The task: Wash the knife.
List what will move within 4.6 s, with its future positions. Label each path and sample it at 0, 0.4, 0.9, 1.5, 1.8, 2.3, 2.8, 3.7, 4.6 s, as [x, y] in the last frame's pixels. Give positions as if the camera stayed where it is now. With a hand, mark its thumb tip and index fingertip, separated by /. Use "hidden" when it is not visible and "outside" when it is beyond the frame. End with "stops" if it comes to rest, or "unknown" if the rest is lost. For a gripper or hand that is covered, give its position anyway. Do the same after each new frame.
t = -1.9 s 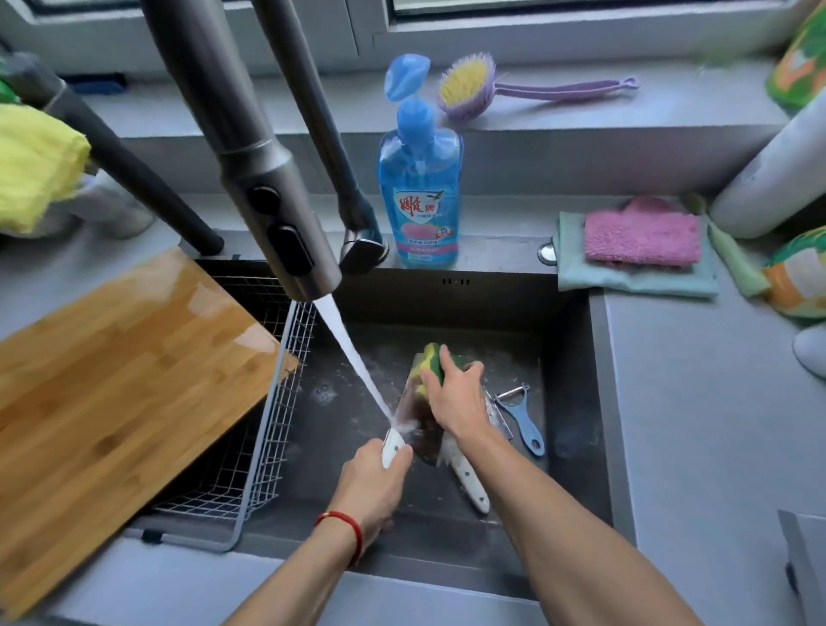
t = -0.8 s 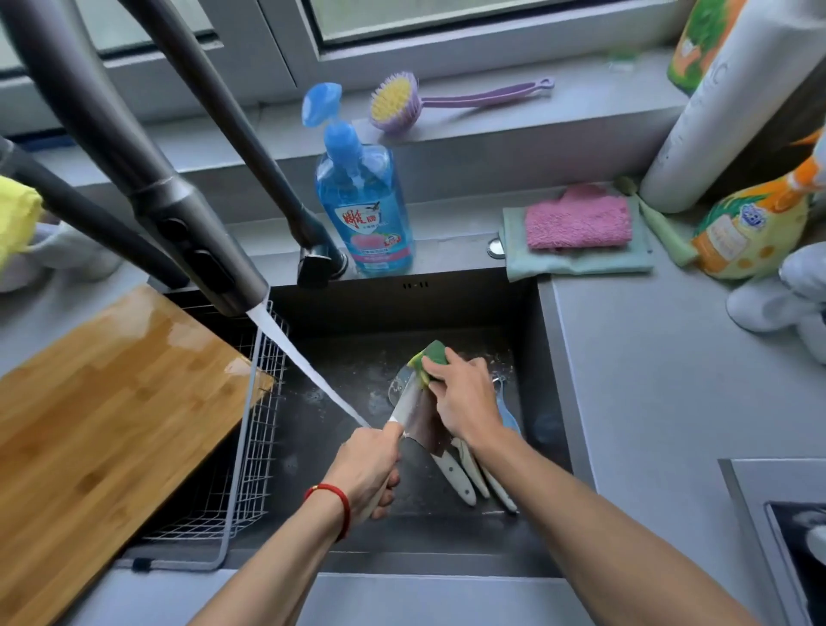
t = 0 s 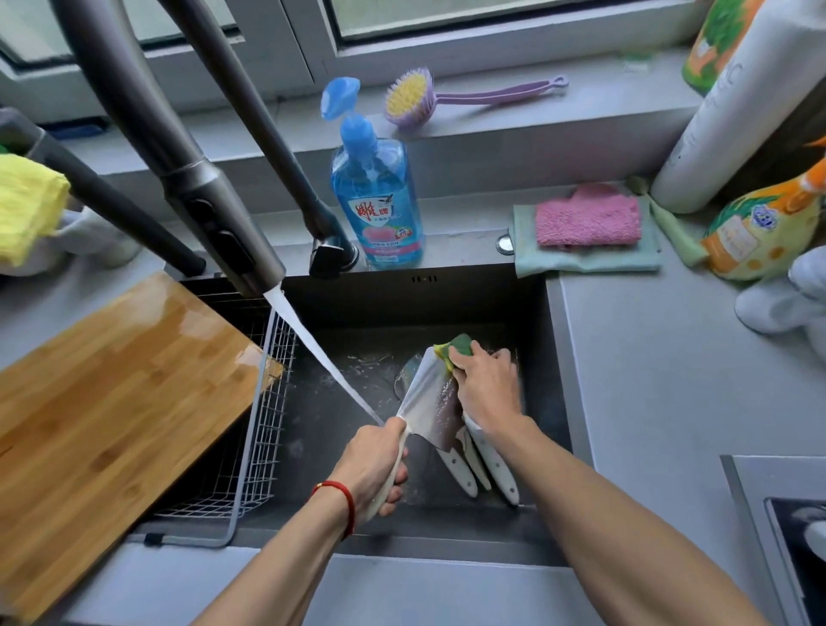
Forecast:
yellow and green sponge: [454, 352] [445, 351] [410, 404] [365, 403] [390, 392] [400, 391] [403, 387] [474, 400] [462, 409]
rectangular cleaver with white handle: [417, 414] [418, 412] [380, 413] [365, 434] [375, 431] [380, 429] [384, 427] [389, 395] [345, 427]
left hand: [400, 427]/[402, 453] [402, 426]/[405, 449] [366, 413]/[365, 443] [360, 451]/[349, 431] [372, 448]/[361, 423] [370, 443]/[353, 421] [377, 441]/[359, 417] [378, 390]/[390, 399] [330, 435]/[302, 464]
right hand: [461, 362]/[451, 352] [447, 363]/[435, 348] [418, 417]/[406, 394] [366, 425]/[359, 416] [387, 399]/[385, 403] [402, 399]/[405, 383] [401, 398]/[403, 383] [481, 393]/[477, 385] [468, 398]/[470, 388]

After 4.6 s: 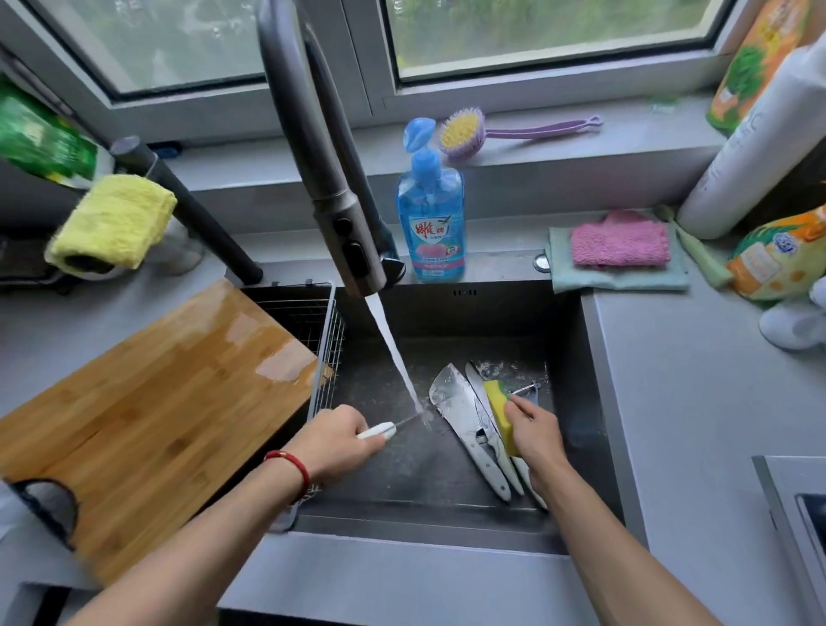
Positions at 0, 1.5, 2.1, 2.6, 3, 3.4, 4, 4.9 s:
yellow and green sponge: [501, 413] [508, 420] [505, 427] [502, 428] [512, 422] [521, 419] [482, 397] [463, 374]
rectangular cleaver with white handle: [399, 423] [248, 396] [293, 395] [302, 390] stops
curved cleaver with white handle: [463, 422] [463, 422] [463, 422] [463, 422] [463, 422] [463, 419] [448, 413] [436, 400]
left hand: [390, 428]/[365, 454] [228, 464]/[217, 443] [299, 447]/[285, 430] [286, 460]/[294, 442] [459, 478]/[462, 483] [488, 446]/[474, 455] [446, 454]/[436, 448] [420, 442]/[413, 434]
right hand: [508, 403]/[507, 394] [510, 410]/[510, 402] [505, 416]/[507, 406] [505, 416]/[506, 407] [517, 411]/[517, 401] [526, 407]/[520, 394] [487, 403]/[479, 376] [481, 394]/[479, 376]

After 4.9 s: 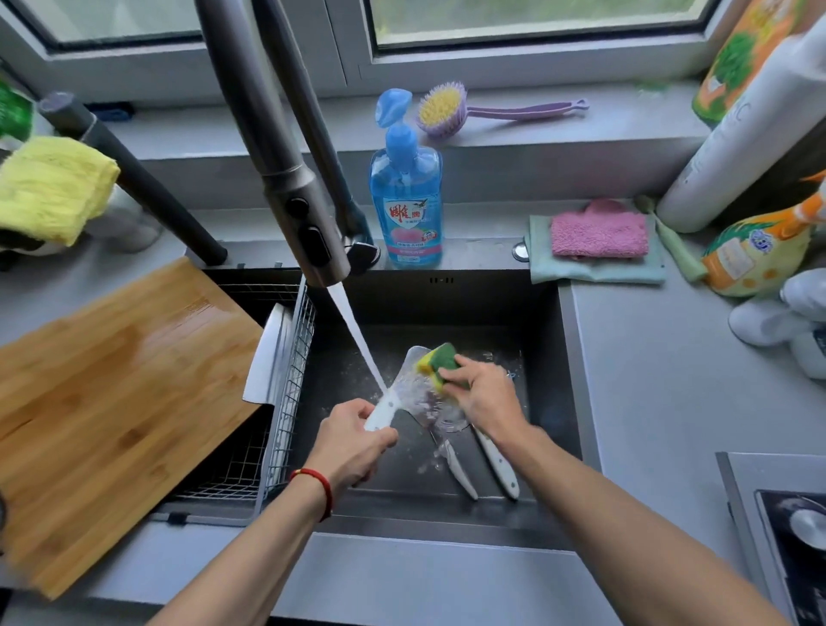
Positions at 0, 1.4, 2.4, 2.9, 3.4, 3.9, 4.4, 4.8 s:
yellow and green sponge: [438, 365] [464, 357] [481, 380] [484, 373] [482, 367] [473, 374] [439, 383] [471, 385]
curved cleaver with white handle: [408, 392] [446, 394] [459, 412] [463, 403] [463, 397] [453, 400] [449, 412] [439, 407]
left hand: [390, 436]/[383, 427] [432, 420]/[425, 434] [457, 445]/[444, 429] [458, 437]/[448, 420] [456, 428]/[440, 415] [448, 431]/[433, 418] [442, 430]/[425, 419] [428, 438]/[413, 422]
right hand: [455, 386]/[454, 368] [468, 380]/[466, 364] [485, 393]/[478, 377] [485, 391]/[483, 379] [492, 384]/[488, 368] [490, 395]/[480, 378] [463, 406]/[452, 390] [487, 404]/[479, 388]

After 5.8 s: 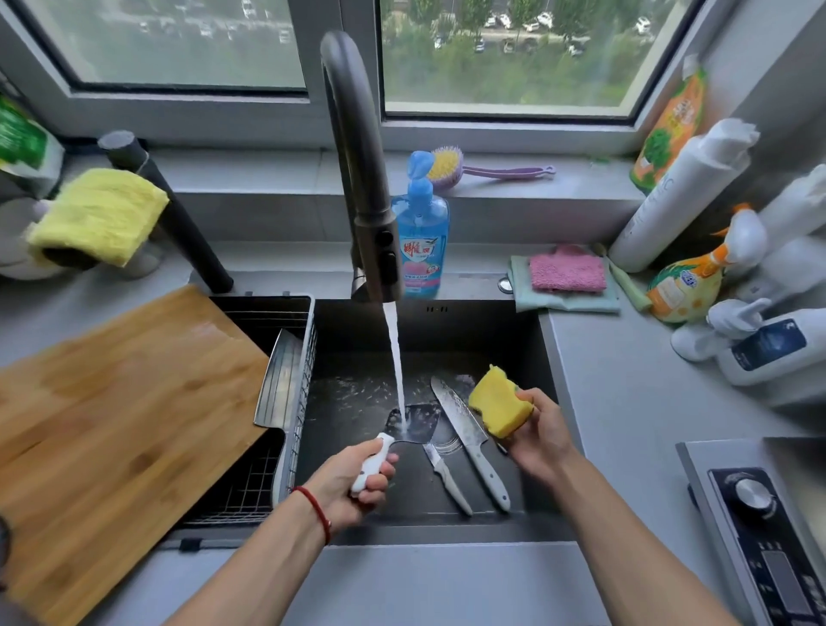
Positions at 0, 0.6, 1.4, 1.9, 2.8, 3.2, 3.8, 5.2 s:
yellow and green sponge: [499, 401] [505, 416] [499, 416] [490, 424] [476, 430] [481, 440] [489, 430] [416, 391]
curved cleaver with white handle: [405, 428] [419, 398] [423, 394] [409, 403] [258, 387] [279, 395] [282, 401] [282, 401]
chef's knife with white handle: [470, 439] [470, 439] [470, 439] [470, 439] [470, 439] [470, 439] [470, 439] [389, 418]
left hand: [386, 444]/[394, 462] [421, 403]/[423, 409] [408, 405]/[410, 400] [379, 411]/[377, 391] [245, 446]/[235, 423] [281, 451]/[261, 444] [418, 469]/[428, 466] [376, 440]/[371, 457]
right hand: [511, 397]/[493, 391] [521, 410]/[505, 411] [513, 407]/[501, 407] [502, 416]/[494, 419] [485, 420]/[478, 421] [491, 432]/[478, 434] [495, 422]/[493, 421] [429, 399]/[411, 384]

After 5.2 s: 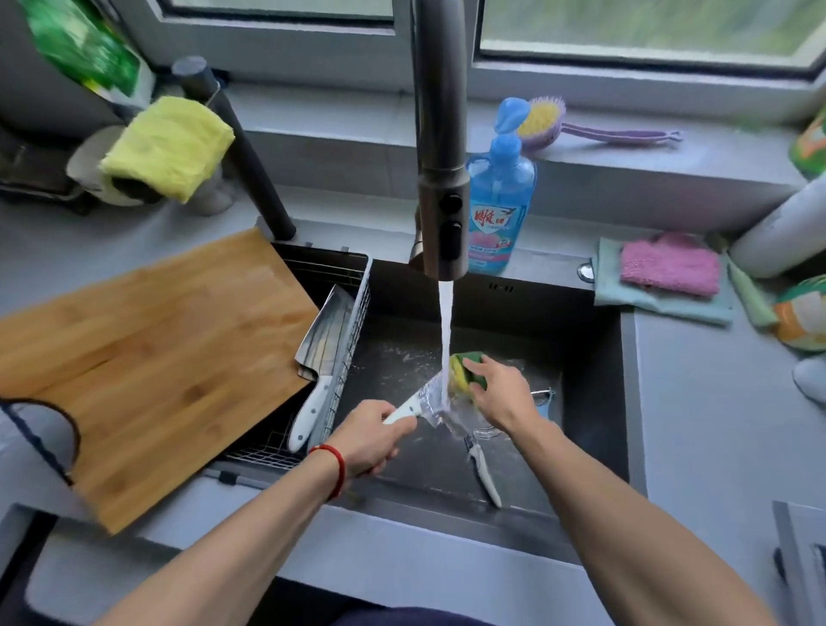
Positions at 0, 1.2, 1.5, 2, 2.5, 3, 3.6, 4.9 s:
yellow and green sponge: [463, 373] [487, 361] [474, 372] [476, 367] [467, 374] [505, 395] [454, 367] [512, 367]
chef's knife with white handle: [430, 398] [457, 386] [456, 389] [460, 388] [457, 391] [464, 395] [448, 383] [460, 379]
left hand: [413, 417]/[405, 433] [439, 403]/[428, 388] [440, 415]/[433, 394] [444, 414]/[438, 393] [439, 407]/[437, 385] [428, 414]/[425, 398] [421, 383]/[437, 413] [419, 377]/[429, 413]
right hand: [476, 384]/[459, 363] [493, 370]/[489, 347] [478, 387]/[478, 369] [476, 378]/[473, 361] [468, 395]/[465, 369] [509, 405]/[512, 389] [459, 384]/[456, 357] [491, 370]/[505, 398]

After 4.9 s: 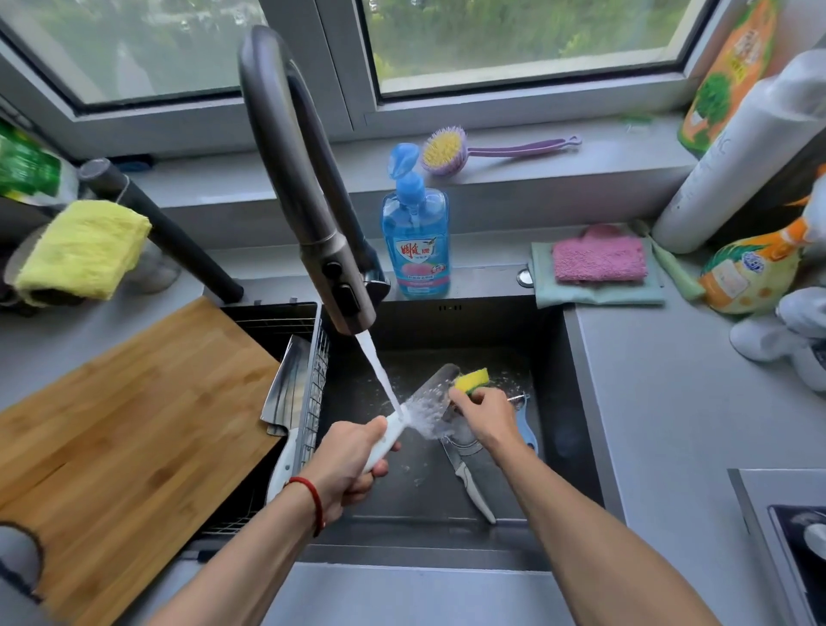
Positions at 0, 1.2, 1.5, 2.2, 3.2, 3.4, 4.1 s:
yellow and green sponge: [471, 383] [430, 405] [426, 400] [448, 405] [505, 434] [498, 439] [484, 447]
chef's knife with white handle: [417, 409] [409, 405] [403, 407] [417, 419] [419, 402] [381, 421] [273, 414]
left hand: [377, 416]/[394, 449] [389, 414]/[363, 451] [382, 413]/[357, 452] [400, 456]/[394, 432] [415, 407]/[410, 393] [355, 422]/[354, 407] [269, 477]/[259, 456]
right hand: [453, 390]/[470, 416] [439, 390]/[437, 410] [435, 384]/[434, 400] [450, 393]/[456, 402] [513, 421]/[515, 439] [507, 432]/[511, 448] [494, 437]/[493, 455]

